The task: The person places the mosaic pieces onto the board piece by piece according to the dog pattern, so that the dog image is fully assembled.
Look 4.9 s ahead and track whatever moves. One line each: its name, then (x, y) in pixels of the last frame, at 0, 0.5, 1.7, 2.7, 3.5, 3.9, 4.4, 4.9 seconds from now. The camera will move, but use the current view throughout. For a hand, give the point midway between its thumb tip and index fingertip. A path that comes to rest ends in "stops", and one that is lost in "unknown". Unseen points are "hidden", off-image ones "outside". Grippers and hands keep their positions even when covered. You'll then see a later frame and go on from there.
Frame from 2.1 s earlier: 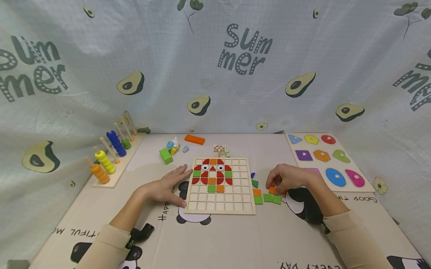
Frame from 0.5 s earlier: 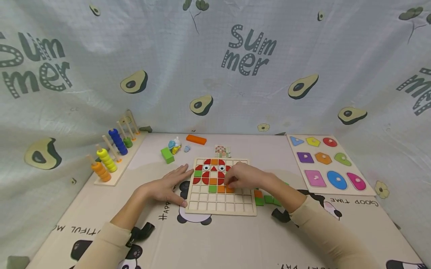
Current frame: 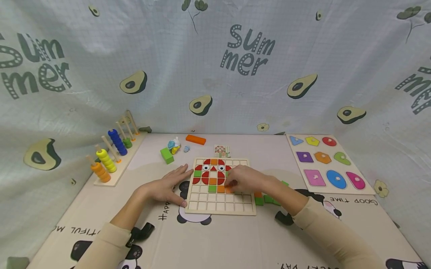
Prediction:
dark green quarter-circle tile: (256, 185) (256, 185) (263, 183) (238, 188) stops
right hand: (224, 190) (234, 180) (257, 181) (233, 191) (233, 188) (249, 167) (250, 178) (250, 178)

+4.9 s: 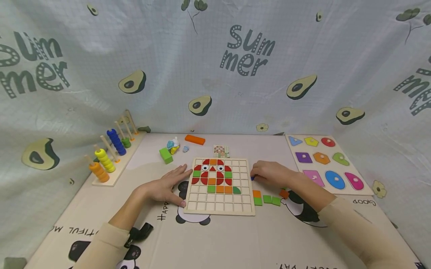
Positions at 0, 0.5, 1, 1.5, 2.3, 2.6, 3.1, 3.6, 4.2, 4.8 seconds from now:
blue leaf-shaped tile: (253, 177) (249, 182) (245, 190) stops
green square tile: (283, 186) (283, 186) (283, 186) (283, 186) (283, 186) (282, 185) (282, 184) (238, 178) (211, 198) (211, 197)
right hand: (249, 179) (245, 182) (240, 190) (240, 195) (257, 179) (276, 184) (277, 185) (234, 182) (205, 202) (212, 196)

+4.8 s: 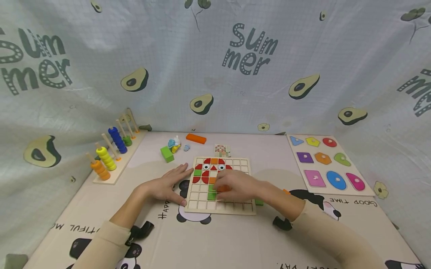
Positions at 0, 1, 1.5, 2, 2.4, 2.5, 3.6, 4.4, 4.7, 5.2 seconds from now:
orange square tile: hidden (258, 193) (258, 191) (238, 178) (222, 191) (222, 194) stops
orange square tile: (286, 191) (286, 191) (286, 191) (286, 191) (286, 191) (286, 191) (286, 191) (285, 191) (281, 183) (254, 177)
right hand: (213, 196) (252, 194) (252, 191) (234, 179) (220, 192) (220, 196) (253, 175) (279, 192) (276, 183) (251, 177)

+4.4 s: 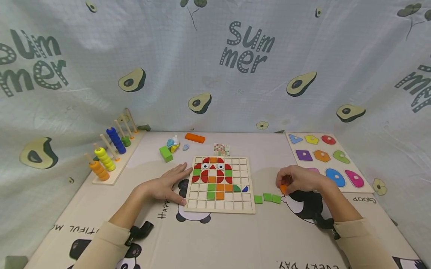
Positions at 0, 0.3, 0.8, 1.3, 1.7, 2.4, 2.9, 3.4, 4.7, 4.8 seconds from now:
orange square tile: (284, 189) (280, 181) (252, 175) (230, 192) (228, 196) stops
green square tile: (258, 200) (258, 200) (258, 200) (258, 200) (258, 200) (258, 200) (259, 198) (240, 188) (237, 197) (237, 197)
right hand: (278, 190) (275, 181) (250, 175) (226, 192) (223, 196) (237, 192) (252, 201) (234, 190) (232, 200) (233, 200)

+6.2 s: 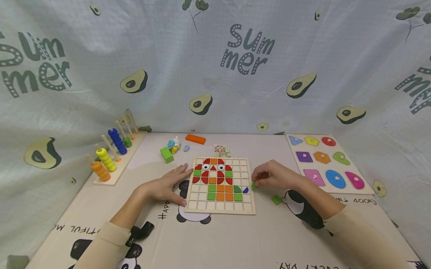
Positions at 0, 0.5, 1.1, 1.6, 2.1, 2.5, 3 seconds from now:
green square tile: (256, 186) (221, 189) (211, 206) stops
right hand: (251, 185) (217, 189) (204, 205) (205, 205) (219, 197) (262, 196) unknown

